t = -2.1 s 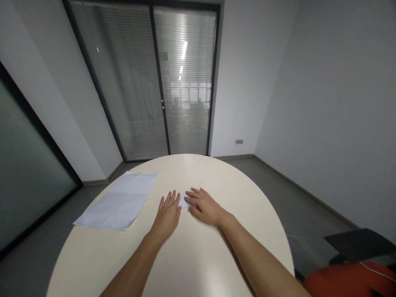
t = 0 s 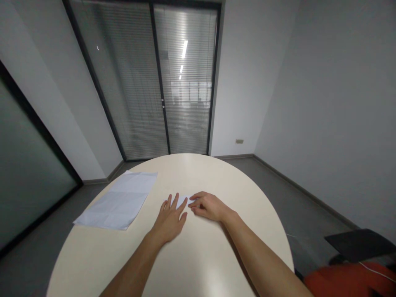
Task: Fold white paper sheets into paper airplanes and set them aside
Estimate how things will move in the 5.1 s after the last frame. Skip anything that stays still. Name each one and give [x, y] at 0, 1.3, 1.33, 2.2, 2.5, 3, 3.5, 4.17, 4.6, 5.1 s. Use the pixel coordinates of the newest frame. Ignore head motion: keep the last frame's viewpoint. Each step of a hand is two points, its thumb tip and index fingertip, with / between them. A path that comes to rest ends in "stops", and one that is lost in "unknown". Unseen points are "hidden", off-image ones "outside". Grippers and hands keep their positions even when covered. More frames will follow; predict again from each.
folded white paper strip: [185, 200] [187, 199] [188, 199] [225, 170] [226, 172] stops
white paper sheet: [119, 200] [119, 200] [119, 200] [119, 200] [119, 200] [119, 200] [114, 201] [119, 200] [170, 199] [189, 214]
left hand: [184, 213]/[187, 199] [176, 203]/[180, 195] [175, 202]/[180, 195] [176, 204]/[175, 191] [176, 205]/[175, 195] [163, 201]/[162, 191] [140, 200]/[139, 197] [138, 198]/[141, 198] [180, 212]/[182, 212] [194, 221]/[196, 206]
right hand: [194, 210]/[188, 208] [201, 198]/[197, 191] [201, 197]/[197, 192] [236, 178]/[233, 173] [234, 180]/[232, 175] [223, 181]/[223, 172] [206, 192]/[204, 184] [205, 195]/[202, 189] [208, 184]/[208, 177] [197, 201]/[195, 191]

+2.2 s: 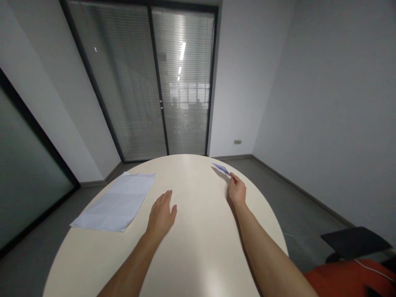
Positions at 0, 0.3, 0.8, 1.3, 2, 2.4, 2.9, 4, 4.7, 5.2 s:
white paper sheet: [116, 203] [116, 203] [116, 203] [111, 203] [115, 201] [167, 199] [185, 214] [186, 200] [183, 197] [183, 197]
left hand: [173, 205]/[172, 192] [173, 206]/[173, 196] [160, 202]/[159, 192] [137, 202]/[136, 198] [135, 199]/[138, 199] [176, 212]/[179, 213] [191, 221]/[193, 206] [184, 211]/[182, 200] [180, 210]/[180, 198] [176, 207]/[172, 196]
right hand: [232, 179]/[230, 174] [230, 180]/[229, 176] [219, 181]/[220, 173] [203, 192]/[201, 185] [202, 195]/[199, 190] [205, 184]/[205, 177] [194, 201]/[192, 191] [195, 198]/[194, 190] [186, 205]/[188, 193] [186, 205]/[189, 192]

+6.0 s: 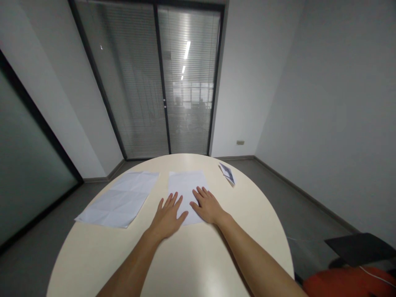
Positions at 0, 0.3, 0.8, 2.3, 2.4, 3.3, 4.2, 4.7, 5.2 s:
white paper sheet: [187, 195] [188, 195] [187, 194] [184, 189] stops
left hand: [187, 212]/[182, 197] [187, 215]/[183, 198] [187, 215]/[182, 197] [185, 211]/[182, 200] [185, 211]/[183, 201] [180, 203]/[181, 205] [173, 197]/[174, 198] [168, 193]/[169, 191] [164, 192]/[164, 188]
right hand: [191, 203]/[194, 190] [191, 203]/[193, 191] [195, 202]/[193, 193] [191, 210]/[189, 202] [191, 212]/[188, 203] [192, 205]/[191, 204] [202, 191]/[200, 188] [205, 186]/[203, 179] [206, 185]/[207, 177]

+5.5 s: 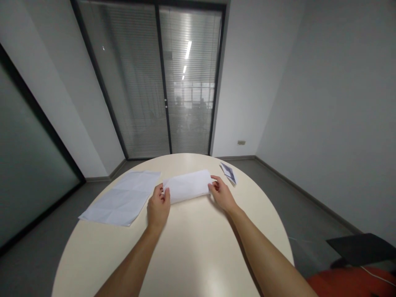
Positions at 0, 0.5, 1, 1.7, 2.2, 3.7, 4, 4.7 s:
white paper sheet: [187, 186] [186, 186] [187, 187] [187, 189] [187, 192] [192, 208] [192, 209] [192, 205]
left hand: [168, 189]/[165, 185] [168, 191]/[164, 185] [168, 193]/[164, 185] [168, 195]/[165, 188] [169, 196]/[164, 190] [188, 215]/[190, 202] [189, 216]/[190, 203] [192, 213]/[187, 197]
right hand: [209, 184]/[209, 178] [208, 187]/[207, 181] [208, 187]/[208, 181] [208, 188]/[207, 184] [208, 188]/[206, 186] [209, 193]/[206, 188] [211, 192]/[208, 189] [196, 202]/[197, 191]

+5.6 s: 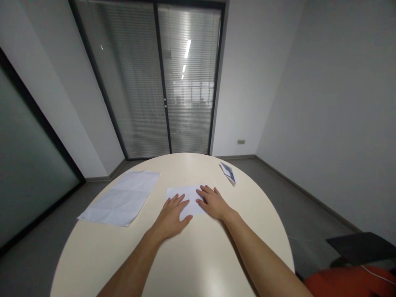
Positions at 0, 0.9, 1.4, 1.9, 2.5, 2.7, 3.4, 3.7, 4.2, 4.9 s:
white paper sheet: [188, 200] [183, 196] [184, 196] [184, 196] [184, 196] [183, 196] [183, 195] [184, 194] [188, 192] [188, 192]
left hand: [190, 215]/[189, 201] [186, 210]/[187, 202] [186, 209]/[186, 200] [185, 206]/[183, 198] [186, 211]/[184, 199] [186, 210]/[185, 198] [186, 208]/[184, 199] [184, 207]/[187, 203] [178, 195]/[179, 196] [174, 189]/[174, 190]
right hand: [198, 200]/[196, 191] [194, 211]/[190, 201] [193, 211]/[189, 202] [192, 212]/[189, 203] [193, 211]/[189, 201] [193, 211]/[189, 202] [192, 209]/[189, 203] [192, 203]/[190, 204] [202, 188]/[201, 182] [207, 182]/[210, 170]

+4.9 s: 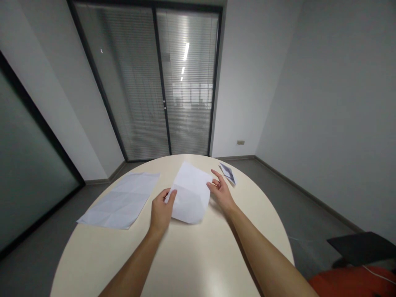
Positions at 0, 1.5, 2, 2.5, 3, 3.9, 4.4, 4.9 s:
white paper sheet: [190, 193] [188, 202] [188, 203] [187, 200] [186, 197] stops
left hand: [176, 190]/[176, 191] [183, 208]/[185, 200] [185, 208]/[186, 199] [182, 205]/[182, 197] [182, 205]/[183, 196] [188, 211]/[190, 207] stops
right hand: [208, 183]/[211, 171] [201, 196]/[195, 190] [200, 200]/[196, 192] [197, 204]/[191, 197] [195, 209]/[189, 203] [194, 218]/[189, 202] [195, 219]/[190, 203] [197, 218]/[191, 205]

